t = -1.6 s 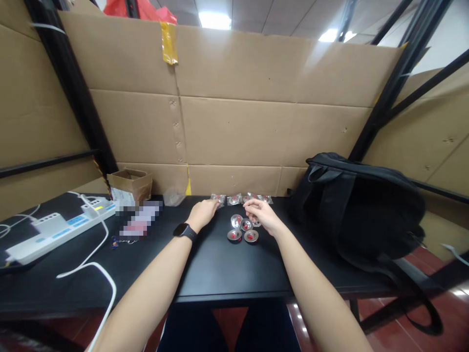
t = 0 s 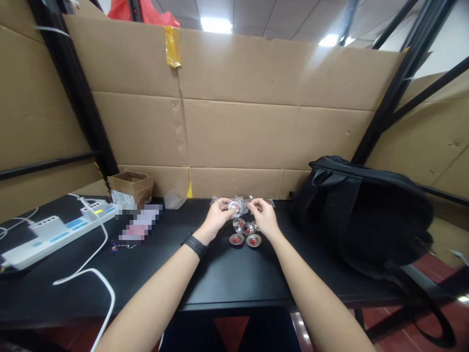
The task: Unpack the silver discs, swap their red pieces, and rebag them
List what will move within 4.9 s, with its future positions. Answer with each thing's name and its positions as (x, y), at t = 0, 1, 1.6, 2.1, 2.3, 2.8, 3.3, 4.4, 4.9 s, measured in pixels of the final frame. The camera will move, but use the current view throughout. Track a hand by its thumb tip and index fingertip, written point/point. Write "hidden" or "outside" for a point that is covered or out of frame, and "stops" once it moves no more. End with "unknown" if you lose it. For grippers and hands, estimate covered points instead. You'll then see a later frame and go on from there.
small clear plastic bag: (238, 206) (244, 211) (244, 202) (245, 201) (243, 202) (229, 196) (177, 184) (195, 200) (203, 199)
silver disc with red piece: (234, 207) (240, 224) (247, 224) (247, 233) stops
left hand: (240, 209)/(234, 204) (240, 206)/(239, 200) (240, 208)/(234, 199) (233, 211)/(239, 196) (238, 215)/(243, 205) (227, 205)/(231, 204) (175, 196)/(181, 188) (196, 207)/(201, 205) (197, 202)/(203, 201)
right hand: (250, 204)/(250, 208) (246, 211)/(246, 213) (248, 208)/(254, 199) (251, 206)/(250, 201) (250, 211)/(249, 197) (250, 208)/(250, 200) (249, 212)/(250, 204) (242, 219)/(241, 218) (244, 213)/(243, 211)

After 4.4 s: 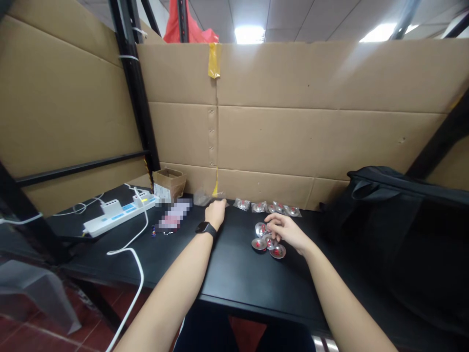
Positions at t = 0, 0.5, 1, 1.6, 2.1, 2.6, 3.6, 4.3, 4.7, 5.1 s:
small clear plastic bag: (221, 199) (228, 200) (234, 209) (202, 184) (201, 194) (202, 192) (201, 197) stops
small clear plastic bag: (242, 204) (242, 204) (242, 204) (242, 204) (242, 204) (242, 204) (245, 206) (248, 205) (265, 210) (267, 216)
silver disc with red piece: (242, 204) (242, 204) (242, 204) (242, 204) (242, 204) (242, 204) (244, 206) (245, 205) (263, 213) (265, 218)
left hand: (221, 206)/(226, 206) (222, 201)/(227, 201) (228, 217)/(234, 211) (206, 192)/(209, 188) (212, 202)/(207, 199) (212, 201)/(210, 196) (242, 213)/(245, 202) (247, 204)/(248, 204) (266, 212)/(266, 209) (268, 214)/(268, 214)
right hand: (267, 225)/(265, 223) (270, 218)/(268, 217) (269, 224)/(267, 224) (269, 224)/(267, 225) (268, 225)/(266, 227) (271, 223)/(269, 225) (275, 222)/(273, 223) (272, 222)/(272, 219) (270, 216)/(269, 206) (274, 215)/(274, 204)

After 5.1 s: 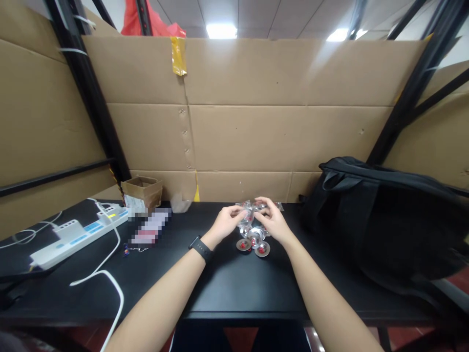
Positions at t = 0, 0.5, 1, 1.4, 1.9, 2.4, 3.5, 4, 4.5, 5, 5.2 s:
small clear plastic bag: (247, 216) (247, 216) (247, 220) (247, 220) (251, 206) (250, 209) (257, 205) (249, 200) (251, 203) stops
silver disc with red piece: (247, 217) (247, 218) (245, 223) (246, 229) (249, 225) (249, 231) stops
left hand: (249, 213)/(250, 213) (245, 208)/(248, 213) (245, 212)/(245, 216) (246, 210)/(247, 209) (244, 211)/(238, 204) (247, 219)/(252, 209) (246, 217)/(247, 205) (245, 211)/(246, 210) (249, 216)/(248, 212) (244, 211)/(242, 212) (243, 210)/(241, 212)
right hand: (256, 213)/(255, 202) (257, 213)/(257, 214) (258, 218)/(257, 213) (250, 222)/(249, 215) (255, 213)/(260, 201) (253, 219)/(251, 210) (257, 211)/(266, 196) (260, 208)/(266, 198) (253, 213)/(252, 213) stops

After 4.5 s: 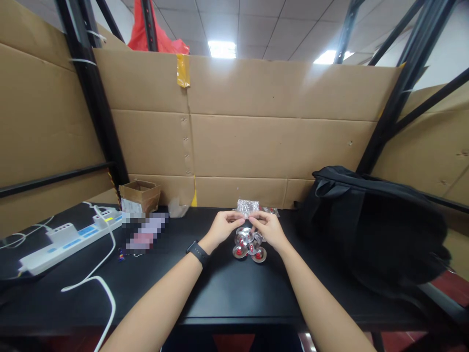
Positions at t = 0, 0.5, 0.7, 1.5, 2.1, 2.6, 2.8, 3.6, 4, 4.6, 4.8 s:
small clear plastic bag: (248, 208) (248, 211) (247, 210) (230, 209) (179, 204) (178, 207) (177, 208) (173, 208) (177, 208) stops
left hand: (245, 221)/(245, 217) (241, 216)/(239, 217) (239, 215)/(238, 217) (225, 219)/(231, 217) (192, 213)/(189, 212) (197, 214)/(191, 210) (195, 214)/(189, 211) (193, 214)/(183, 214) (195, 216)/(187, 215) (197, 212)/(189, 212) (223, 217)/(224, 207)
right hand: (250, 218)/(248, 218) (250, 217)/(251, 220) (250, 217)/(251, 218) (249, 223)/(248, 220) (248, 224)/(247, 224) (248, 226)/(247, 226) (248, 226)/(247, 228) (244, 228)/(243, 230) (246, 228)/(246, 231) (253, 223)/(252, 224) (260, 220)/(259, 220)

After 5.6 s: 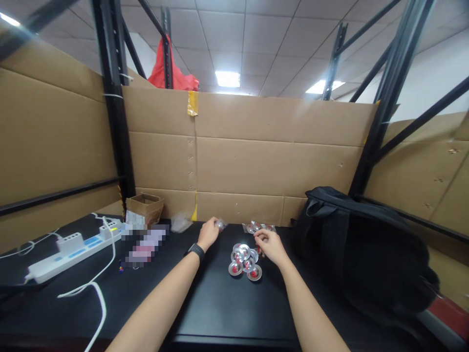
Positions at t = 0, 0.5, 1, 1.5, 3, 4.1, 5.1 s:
small clear plastic bag: (221, 225) (238, 225) (240, 227) (238, 228) (241, 231) (247, 231) (245, 227)
silver disc with red piece: (220, 225) (237, 227) (240, 229) (238, 230) (239, 232) (249, 248) (251, 255)
left hand: (218, 226)/(222, 224) (238, 230)/(237, 227) (239, 232)/(240, 229) (240, 231)/(236, 227) (236, 230)/(235, 221) (243, 235)/(243, 229) (237, 236)/(240, 225)
right hand: (255, 238)/(254, 238) (242, 237)/(242, 224) (240, 241)/(242, 224) (238, 241)/(239, 226) (254, 230)/(257, 221) (253, 231)/(252, 232) (251, 231)/(250, 229)

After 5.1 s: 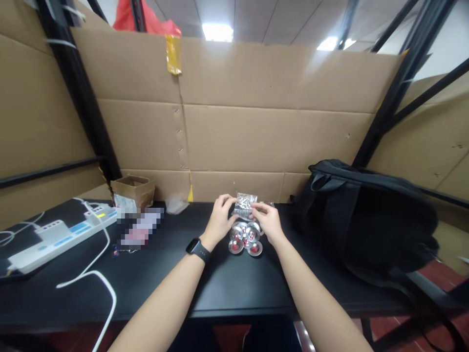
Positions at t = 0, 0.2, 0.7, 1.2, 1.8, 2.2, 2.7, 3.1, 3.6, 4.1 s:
small clear plastic bag: (245, 204) (247, 202) (228, 200) (191, 202) (172, 201) (173, 203) (171, 203) stops
left hand: (236, 214)/(240, 203) (241, 217)/(246, 213) (230, 209)/(233, 209) (198, 206)/(200, 210) (186, 208)/(183, 210) (189, 210)/(183, 210) (184, 210)/(177, 210) (183, 211)/(176, 207) (191, 208)/(182, 205) (187, 209)/(178, 205)

